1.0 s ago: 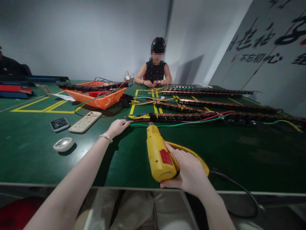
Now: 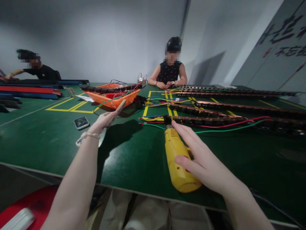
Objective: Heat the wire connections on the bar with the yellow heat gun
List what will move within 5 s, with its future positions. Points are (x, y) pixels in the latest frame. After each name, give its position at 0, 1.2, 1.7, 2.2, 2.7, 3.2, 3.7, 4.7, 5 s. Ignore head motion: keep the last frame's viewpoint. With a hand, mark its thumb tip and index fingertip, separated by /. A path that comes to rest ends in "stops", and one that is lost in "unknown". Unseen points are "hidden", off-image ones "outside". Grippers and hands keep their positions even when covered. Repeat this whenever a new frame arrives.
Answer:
yellow heat gun: (180, 161) (180, 161) (180, 162) (178, 161) (176, 159) (147, 155) (162, 156) (179, 161) (158, 159)
smartphone in beige case: hidden (131, 109) (114, 118) (103, 124) stops
green wire: (203, 132) (203, 132) (203, 132) (203, 132) (207, 130) (221, 128) (221, 129) (221, 135) (217, 136)
right hand: (174, 154)/(173, 122) (162, 145)/(167, 116) (184, 154)/(178, 139) unknown

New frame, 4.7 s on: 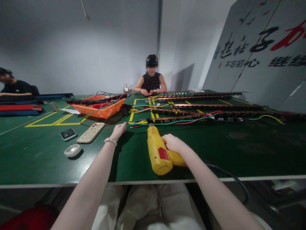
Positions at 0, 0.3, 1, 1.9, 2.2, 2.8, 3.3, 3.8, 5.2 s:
yellow heat gun: (159, 152) (142, 153) (134, 153) (166, 152) (162, 152) (130, 156) (139, 155) (167, 151) (131, 155)
right hand: (166, 145)/(162, 144) (150, 143)/(148, 142) (143, 144)/(142, 142) (174, 143)/(173, 144) (171, 144)/(169, 144) (141, 145)/(140, 144) (149, 145)/(148, 144) (174, 144)/(173, 144) (141, 145)/(141, 143)

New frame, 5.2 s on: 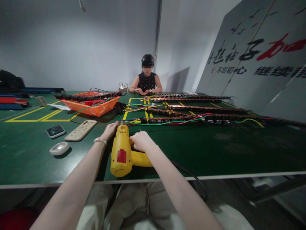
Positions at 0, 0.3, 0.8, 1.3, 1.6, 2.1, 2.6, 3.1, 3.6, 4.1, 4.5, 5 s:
yellow heat gun: (122, 153) (144, 149) (162, 149) (135, 151) (121, 154) (130, 154) (156, 149) (143, 154) (123, 157) (139, 153) (153, 150) (138, 153)
right hand: (133, 144)/(133, 142) (154, 142)/(153, 142) (169, 142)/(168, 143) (143, 143)/(143, 142) (132, 143)/(131, 143) (140, 145)/(140, 143) (164, 143)/(163, 143) (152, 146)/(151, 145) (133, 146)/(133, 145) (148, 145)/(147, 144) (162, 143)/(160, 143) (146, 144)/(145, 143)

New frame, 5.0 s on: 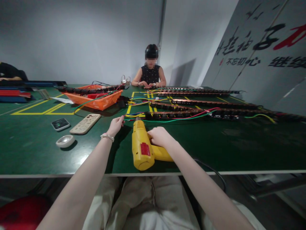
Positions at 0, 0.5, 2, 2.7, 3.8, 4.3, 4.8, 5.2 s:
yellow heat gun: (143, 147) (128, 148) (150, 146) (131, 152) (139, 147) (139, 146) (133, 149) (149, 151)
green wire: (172, 119) (172, 121) (171, 120) (170, 128) stops
red wire: (182, 118) (182, 118) (179, 118) (174, 118) (173, 115) (169, 114) (171, 115) (169, 117)
left hand: (124, 116)/(124, 123) (125, 116)/(125, 122) (123, 116)/(124, 122) (126, 121)/(126, 121) (126, 115)/(126, 116) (127, 120)/(128, 122) (126, 118)/(126, 123) (125, 120)/(121, 124)
right hand: (151, 138)/(150, 138) (139, 139)/(138, 137) (160, 139)/(159, 139) (141, 142)/(141, 140) (149, 140)/(149, 139) (148, 138)/(147, 136) (143, 139)/(142, 138) (158, 141)/(156, 140)

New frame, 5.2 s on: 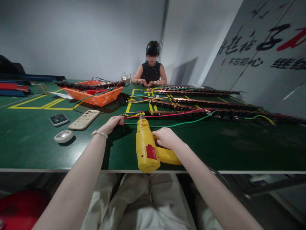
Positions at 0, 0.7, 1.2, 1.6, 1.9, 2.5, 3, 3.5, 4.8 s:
yellow heat gun: (148, 148) (165, 144) (127, 153) (129, 153) (145, 146) (163, 141) (141, 147) (132, 148) (163, 142)
right hand: (157, 139)/(156, 138) (170, 138)/(167, 136) (138, 142)/(137, 140) (139, 142)/(139, 140) (155, 138)/(153, 138) (171, 136)/(168, 136) (151, 139)/(149, 138) (142, 139)/(141, 137) (171, 137)/(168, 136)

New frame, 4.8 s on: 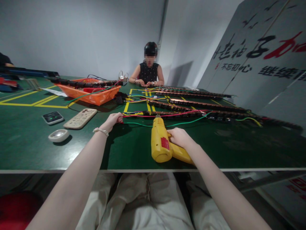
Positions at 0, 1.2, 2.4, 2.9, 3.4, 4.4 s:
yellow heat gun: (161, 142) (131, 147) (161, 143) (135, 146) (133, 147) (161, 141)
right hand: (169, 137)/(166, 136) (142, 138)/(140, 137) (169, 137)/(166, 137) (146, 137)/(145, 136) (145, 138)/(144, 137) (169, 136)/(167, 135)

